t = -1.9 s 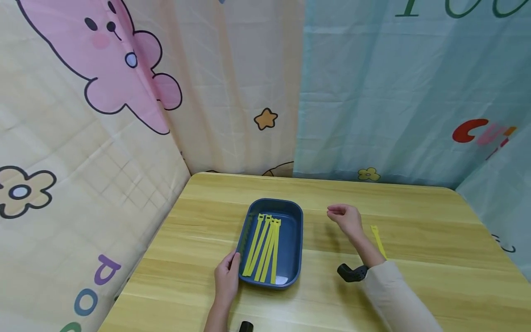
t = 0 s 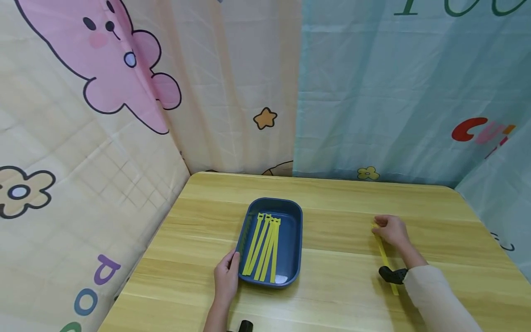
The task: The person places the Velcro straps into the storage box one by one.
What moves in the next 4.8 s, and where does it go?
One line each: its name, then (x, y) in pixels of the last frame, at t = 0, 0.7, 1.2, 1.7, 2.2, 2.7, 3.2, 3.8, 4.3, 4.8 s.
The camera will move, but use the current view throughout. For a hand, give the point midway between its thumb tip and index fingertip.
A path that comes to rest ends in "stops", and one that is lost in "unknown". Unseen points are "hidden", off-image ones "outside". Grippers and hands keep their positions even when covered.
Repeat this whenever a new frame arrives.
yellow Velcro strap: (384, 258) (385, 259) (382, 259) (385, 256) (389, 254) (390, 251) (388, 247) (377, 236) (362, 231) (346, 227)
right hand: (374, 226) (375, 228) (374, 229) (379, 222) (384, 216) (387, 213) (386, 209) (375, 204) (362, 200) (347, 196)

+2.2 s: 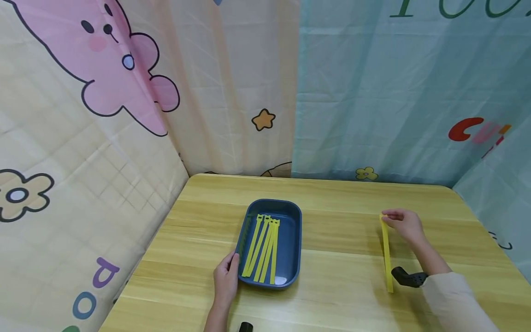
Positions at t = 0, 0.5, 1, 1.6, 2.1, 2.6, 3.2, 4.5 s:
yellow Velcro strap: (387, 254) (389, 251) (387, 246) (375, 236) (361, 231) (345, 227) (327, 223) (294, 234)
right hand: (383, 216) (386, 213) (384, 209) (373, 204) (360, 200) (346, 196) (328, 191) (299, 204)

